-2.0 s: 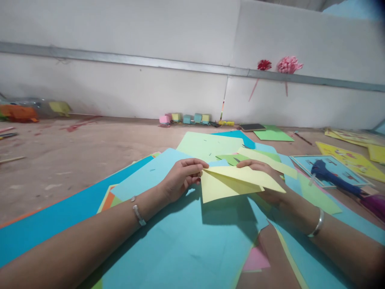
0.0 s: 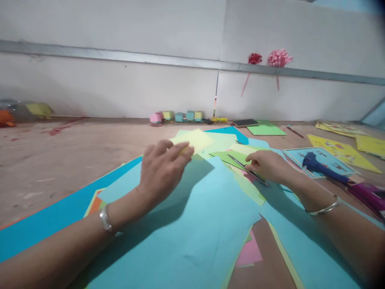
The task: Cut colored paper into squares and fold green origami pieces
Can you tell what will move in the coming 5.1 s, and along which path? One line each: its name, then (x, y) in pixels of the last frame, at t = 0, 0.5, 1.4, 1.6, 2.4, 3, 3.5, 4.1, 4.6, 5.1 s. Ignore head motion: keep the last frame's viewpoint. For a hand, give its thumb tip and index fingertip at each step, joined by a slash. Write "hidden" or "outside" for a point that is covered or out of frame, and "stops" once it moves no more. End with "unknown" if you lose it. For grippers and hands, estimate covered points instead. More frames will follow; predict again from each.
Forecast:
folded yellow paper: (192, 143) (200, 170) (202, 173) (202, 172) (202, 172) (202, 172) (201, 173) (201, 172) (202, 174) (204, 175)
metal craft knife: (248, 169) (238, 164) (231, 180) (230, 181) (221, 185) (204, 191) (199, 193) (219, 193) (229, 193) (226, 186)
left hand: (187, 156)/(194, 153) (200, 182)/(198, 165) (200, 181)/(211, 178) (203, 182)/(213, 180) unknown
right hand: (249, 165)/(249, 168) (245, 166)/(239, 167) (236, 180)/(226, 181) (233, 178)/(221, 180) (231, 182)/(221, 189) (215, 191)/(206, 196) (212, 191)/(207, 195) (236, 191)/(228, 195) (253, 190)/(243, 194) unknown

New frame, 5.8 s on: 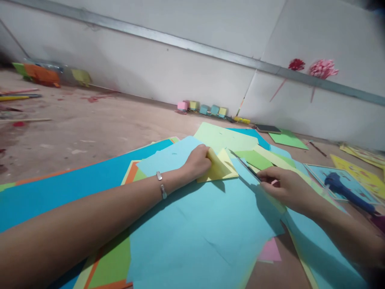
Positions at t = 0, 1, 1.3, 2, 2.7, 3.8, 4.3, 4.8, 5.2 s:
folded yellow paper: (219, 167) (223, 172) (225, 175) (226, 177) (225, 176) (222, 178) (216, 170) stops
yellow paper rectangle: hidden hidden hidden hidden hidden (222, 166) (203, 142) stops
metal craft knife: (254, 174) (220, 189) (218, 189) (216, 191) (208, 191) (220, 199) stops
left hand: (205, 164)/(214, 162) (212, 164)/(215, 162) (221, 172)/(227, 176) (221, 172)/(230, 169) (222, 172)/(230, 169) (223, 165)/(224, 153) (204, 138)/(204, 136) stops
right hand: (262, 183)/(257, 184) (232, 194)/(222, 191) (233, 195)/(223, 189) (239, 196)/(219, 192) (228, 199)/(210, 193) (247, 161)/(239, 159) (234, 179)/(235, 187) (238, 173)/(235, 177) (234, 175)/(233, 183)

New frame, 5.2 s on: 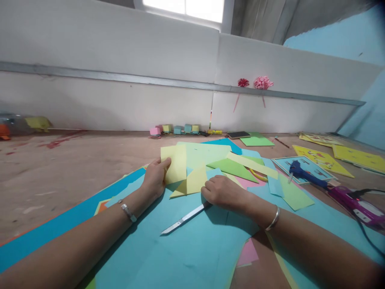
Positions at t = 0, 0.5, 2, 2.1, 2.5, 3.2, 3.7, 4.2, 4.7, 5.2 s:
folded yellow paper: (192, 184) (221, 149) (233, 155) (233, 155) (233, 155) (233, 155) (233, 155) (234, 154) (232, 157) (260, 157)
yellow paper rectangle: (174, 164) (173, 159) (189, 172) (189, 172) (197, 175) (178, 160) (178, 162) (183, 170) (182, 169) (221, 169)
metal craft knife: (188, 217) (188, 217) (188, 217) (188, 217) (188, 217) (191, 213) (261, 203) (258, 206) stops
left hand: (172, 160)/(174, 157) (170, 158)/(171, 158) (188, 167)/(184, 165) (188, 166)/(185, 164) (196, 171)/(193, 168) (177, 159)/(173, 161) (172, 157)/(173, 160) (180, 163)/(177, 160) (183, 161)/(180, 161) (227, 155)/(222, 159)
right hand: (208, 187)/(210, 195) (238, 154)/(232, 151) (213, 182)/(209, 184) (210, 184)/(209, 185) (209, 184)/(215, 188) (207, 203)/(205, 204) (266, 187)/(263, 191) (247, 168)/(241, 164) (244, 148)/(241, 152) unknown

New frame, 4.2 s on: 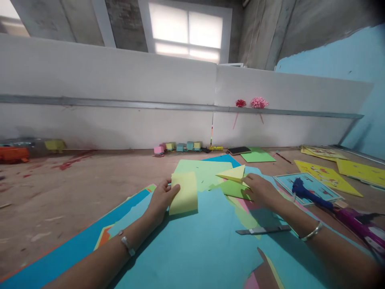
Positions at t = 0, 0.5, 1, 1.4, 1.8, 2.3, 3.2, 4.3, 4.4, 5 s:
folded yellow paper: (235, 173) (233, 176) (259, 178) (295, 181) (251, 192) (218, 213) (191, 202) (198, 204) (197, 210) (189, 219)
yellow paper rectangle: (184, 193) (184, 192) (220, 194) (266, 203) stops
metal craft knife: (265, 230) (265, 230) (265, 230) (265, 230) (265, 230) (265, 230) (260, 233) (245, 186) (238, 193) (225, 220)
left hand: (181, 186)/(179, 182) (184, 183)/(181, 182) (226, 179)/(222, 181) (258, 164)/(253, 174) (240, 186)/(228, 179) (201, 206)/(194, 178) (185, 205)/(180, 195) (187, 216)/(187, 203) (183, 210)/(186, 197) (178, 206)/(182, 205)
right hand: (248, 188)/(242, 184) (244, 167)/(241, 171) unknown

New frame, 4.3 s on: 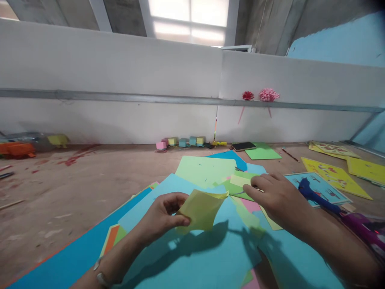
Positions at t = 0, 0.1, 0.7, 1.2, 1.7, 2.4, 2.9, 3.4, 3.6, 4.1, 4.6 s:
folded yellow paper: (202, 210) (201, 216) (193, 220) (196, 220) (199, 218) (198, 218) (198, 218) hidden hidden hidden (198, 218)
metal craft knife: (251, 191) (243, 198) (229, 221) (231, 223) (229, 227) (229, 230) (228, 230) (227, 234) (227, 233) (224, 235) (222, 238)
left hand: (191, 223)/(191, 208) (187, 218)/(189, 202) (182, 207)/(185, 206) (202, 246)/(209, 219) stops
right hand: (261, 188)/(250, 192) (259, 192)/(248, 198) (236, 216)/(227, 221) (239, 216)/(230, 221) (235, 220)/(223, 224) (237, 224)/(226, 231) (235, 226)/(225, 231) (235, 229)/(224, 234) (236, 226)/(223, 231) (231, 232)/(219, 234) (230, 239)/(218, 237)

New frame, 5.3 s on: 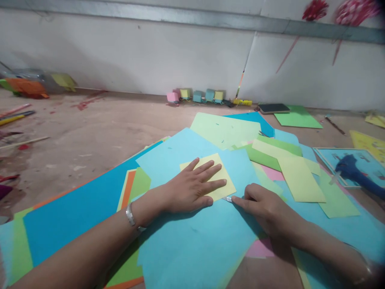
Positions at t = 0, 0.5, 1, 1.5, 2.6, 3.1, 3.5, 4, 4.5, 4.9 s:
folded yellow paper: (214, 177) (214, 178) (213, 178) (214, 177) (214, 178) (212, 179) (210, 181) (222, 184) stops
metal craft knife: (232, 200) (229, 202) (228, 204) (245, 193) (229, 203) (221, 204) (221, 205) (234, 208) (229, 215) (221, 229)
right hand: (243, 207)/(229, 199) (234, 199)/(249, 211) (235, 206)/(244, 215) (264, 195)/(246, 190) (235, 202)/(246, 211) (227, 205)/(235, 215) (223, 200)/(237, 212) (239, 210)/(249, 216) (230, 214)/(246, 224) (222, 231)/(237, 236)

